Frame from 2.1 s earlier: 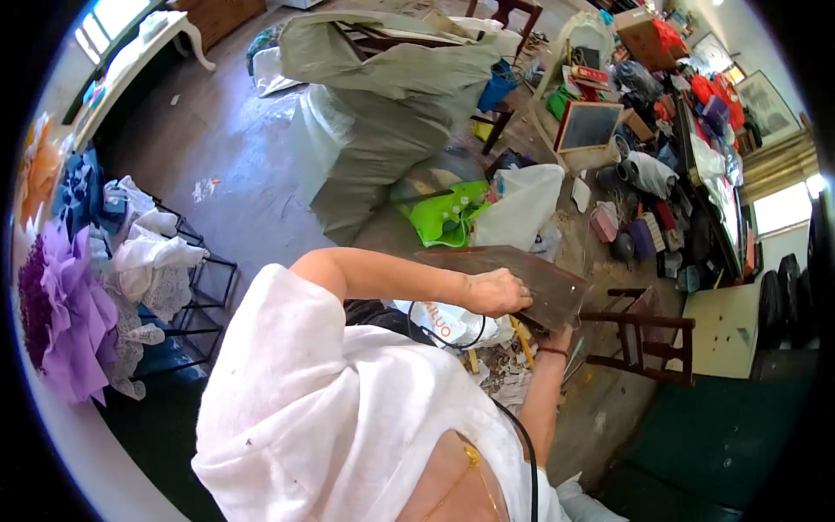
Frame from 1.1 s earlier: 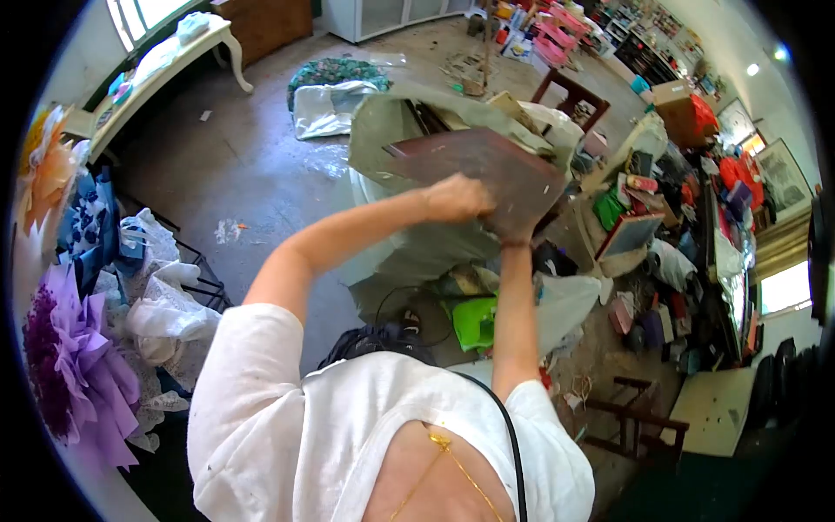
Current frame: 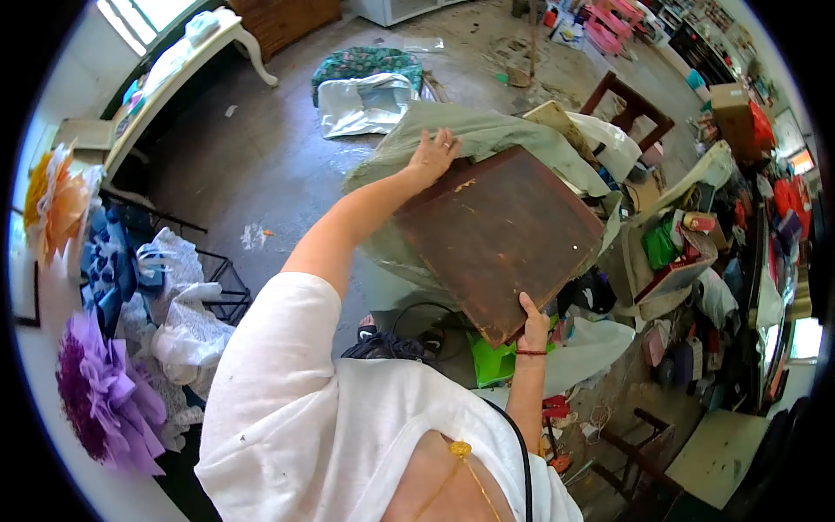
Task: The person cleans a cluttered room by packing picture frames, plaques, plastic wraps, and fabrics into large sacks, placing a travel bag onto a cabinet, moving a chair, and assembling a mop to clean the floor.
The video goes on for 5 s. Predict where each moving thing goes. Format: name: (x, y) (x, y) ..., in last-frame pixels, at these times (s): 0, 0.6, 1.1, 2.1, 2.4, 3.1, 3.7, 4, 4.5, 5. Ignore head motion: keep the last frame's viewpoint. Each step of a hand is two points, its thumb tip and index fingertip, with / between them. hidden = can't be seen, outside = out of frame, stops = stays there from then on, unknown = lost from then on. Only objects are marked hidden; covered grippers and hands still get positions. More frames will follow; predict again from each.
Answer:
dark brown wooden board: (501, 238) (501, 267) (520, 186) (513, 187) (526, 183) stops
large gray-green sack: (437, 202) (472, 178) (458, 229) (465, 224) (461, 222) (491, 223) (480, 221) stops
left hand: (443, 158)/(457, 139) (482, 46)/(478, 48) (452, 114)/(451, 95) (408, 202)/(410, 192) (433, 186)/(435, 178) (256, 193)/(262, 191) (218, 235)/(223, 236) (240, 177)/(244, 180) (300, 112)/(300, 113) (342, 117)/(350, 113)
right hand: (524, 296)/(526, 290) (542, 333)/(543, 322) (548, 218)/(545, 218) (505, 193)/(504, 201) (512, 276)/(508, 259) (568, 315)/(590, 318) (343, 267)/(361, 259) (336, 216)/(353, 213) (356, 145)/(368, 151) (366, 144)/(383, 145)

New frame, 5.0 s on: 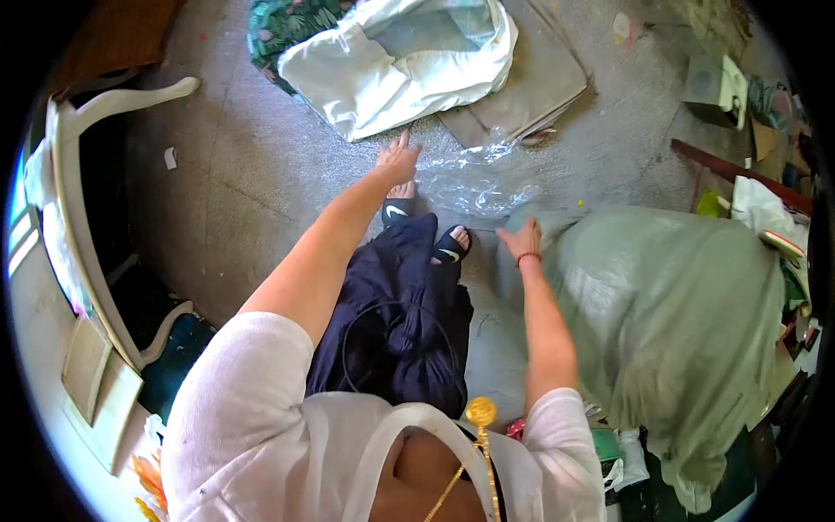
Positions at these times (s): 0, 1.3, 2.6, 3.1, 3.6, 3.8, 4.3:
white and green floral fabric bundle: (385, 55) (155, 196) (266, 170) stops
crumpled clear plastic wrap: (476, 180) (515, 192) (510, 88) (612, 52) hidden outside outside
beige travel bag with brown stripe: (524, 85) (524, 85) (475, 57) hidden hidden (677, 511) outside
left hand: (410, 171)/(418, 146) (96, 292)/(98, 290) (287, 265)/(289, 266) (334, 223)/(342, 220) (258, 196)/(268, 184) (271, 178)/(278, 167) (386, 297)/(396, 262)
right hand: (501, 232)/(529, 216) (551, 217)/(548, 217) (540, 113)/(544, 112) (725, 41)/(726, 44) unknown

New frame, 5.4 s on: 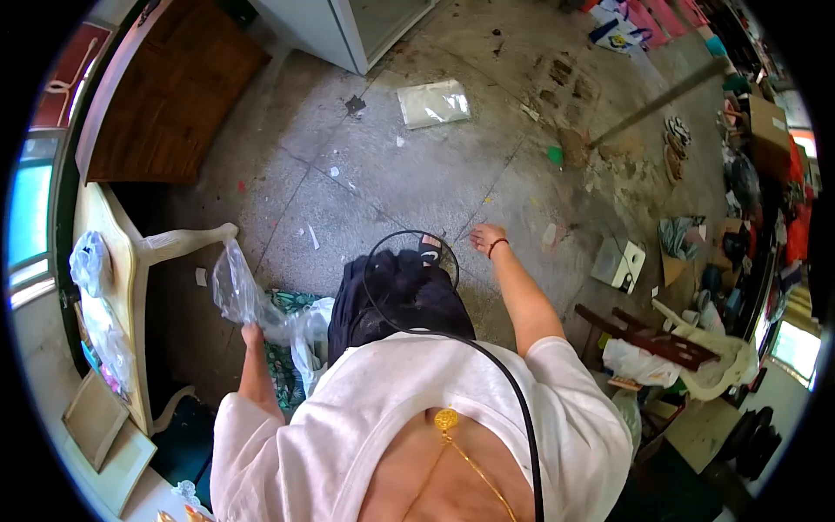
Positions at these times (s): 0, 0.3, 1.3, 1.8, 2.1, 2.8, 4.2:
crumpled clear plastic wrap: (245, 290) (273, 292) (330, 291) (344, 289) (353, 290) (339, 294) (235, 225)
stack of flat clear plastic sleeves: (433, 104) (433, 104) (430, 97) (418, 89) (435, 79) hidden (149, 179)
left hand: (256, 320)/(256, 324) (278, 327)/(278, 331) (337, 313)/(338, 305) (354, 303)/(359, 304) (364, 305)/(370, 310) (350, 303)/(354, 307) (229, 237)/(232, 232)
right hand: (474, 224)/(473, 226) (465, 160)/(463, 163) (429, 113)/(428, 114) (437, 105)/(437, 105) (437, 86)/(436, 89) (429, 101)/(431, 105) (170, 135)/(168, 140)

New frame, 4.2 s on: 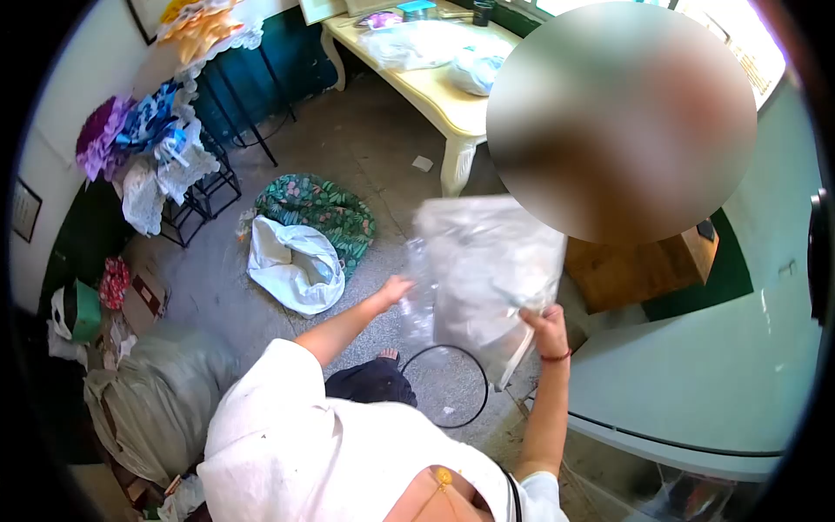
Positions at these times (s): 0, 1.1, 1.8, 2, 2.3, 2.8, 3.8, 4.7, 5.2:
crumpled clear plastic wrap: (417, 294) (303, 183) (322, 90) (314, 82) (280, 49) outside (363, 40) (372, 37) (393, 70)
stack of flat clear plastic sleeves: (491, 271) (408, 73) (331, 25) (326, 21) outside outside (395, 11) (406, 8) hidden
large clear bag of plastic sheets: (411, 46) (411, 46) (411, 46) (411, 46) (418, 39) (432, 20) (415, 0) (423, 7) outside
left hand: (409, 283)/(414, 285) (288, 165)/(284, 164) (330, 57)/(334, 62) (318, 54)/(317, 56) (306, 31)/(308, 33) outside (398, 23)/(400, 27) (397, 18)/(399, 20) (424, 45)/(423, 46)
right hand: (521, 314)/(518, 307) (436, 78)/(437, 80) (348, 53)/(347, 55) (348, 46)/(349, 52) (390, 43)/(391, 41) outside/(421, 6) outside outside (394, 1)/outside

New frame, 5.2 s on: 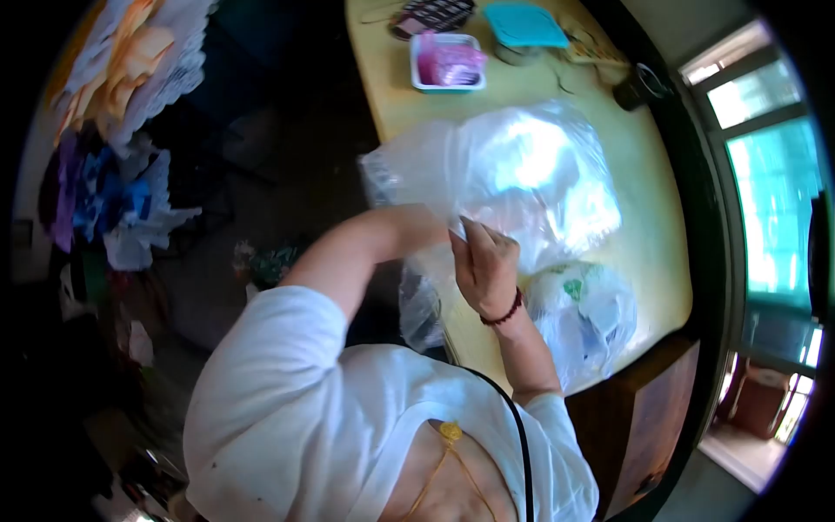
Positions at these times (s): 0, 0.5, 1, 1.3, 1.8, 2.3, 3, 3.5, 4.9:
large gray-green sack: (170, 477) (170, 477) (170, 477) (170, 477) (170, 477) (170, 477) (170, 477) (170, 477) (173, 437)
crumpled clear plastic wrap: (417, 303) (303, 263) (208, 417) (225, 474) (219, 481) (183, 472) (197, 481) (187, 489) (147, 443)
large clear bag of plastic sheets: (515, 183) (463, 221) (341, 313) (341, 313) hidden hidden hidden hidden hidden
left hand: (503, 226)/(501, 219) (382, 254)/(371, 250) (184, 432)/(190, 423) (215, 467)/(213, 460) (232, 493)/(236, 489) (188, 473)/(190, 471) (201, 490)/(203, 490) (190, 497)/(190, 495) (150, 447)/(148, 443)
right hand: (453, 234)/(456, 221) (446, 199)/(444, 199) (219, 411)/(210, 388) (213, 462)/(216, 465) (217, 475)/(218, 475) (185, 479)/(187, 479) (161, 449)/(162, 447) (149, 472)/(144, 468) (136, 469)/(137, 474)

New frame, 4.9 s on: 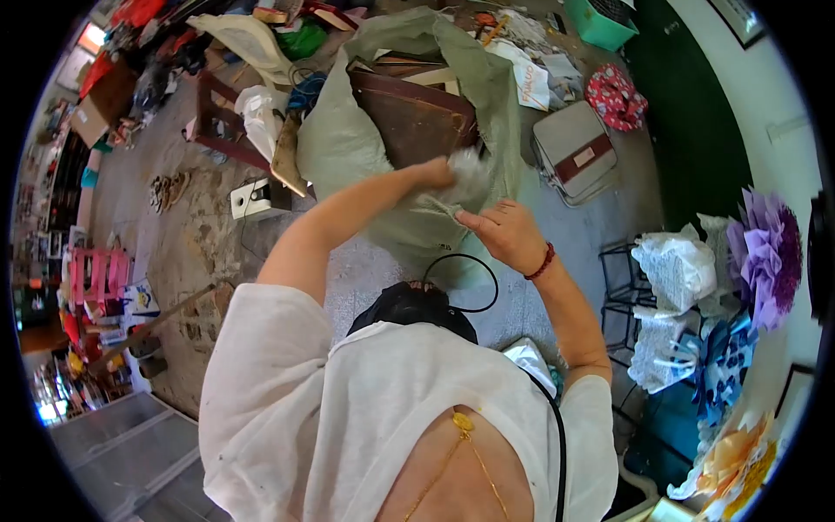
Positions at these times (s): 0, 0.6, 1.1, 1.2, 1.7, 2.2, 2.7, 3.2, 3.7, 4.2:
large gray-green sack: (411, 137) (428, 145) (438, 162) stops
crumpled clear plastic wrap: (466, 170) (452, 171) (478, 177) (482, 178) (503, 183) (503, 183) (503, 183) hidden hidden hidden
left hand: (457, 177)/(464, 169) (489, 158)/(489, 149) (505, 179)/(506, 165) (503, 175)/(501, 161) (519, 179)/(521, 177) (621, 91)/(619, 86) (622, 126)/(617, 127) (611, 152)/(608, 154) (617, 95)/(615, 97) (660, 130)/(658, 134)
right hand: (479, 229)/(460, 219) (437, 239)/(425, 224) (572, 255)/(571, 242) (614, 277)/(614, 268) (651, 302)/(647, 302) (680, 230)/(676, 231) (680, 172)/(676, 172) (683, 127)/(681, 132) (676, 114)/(676, 121) (653, 99)/(651, 106)

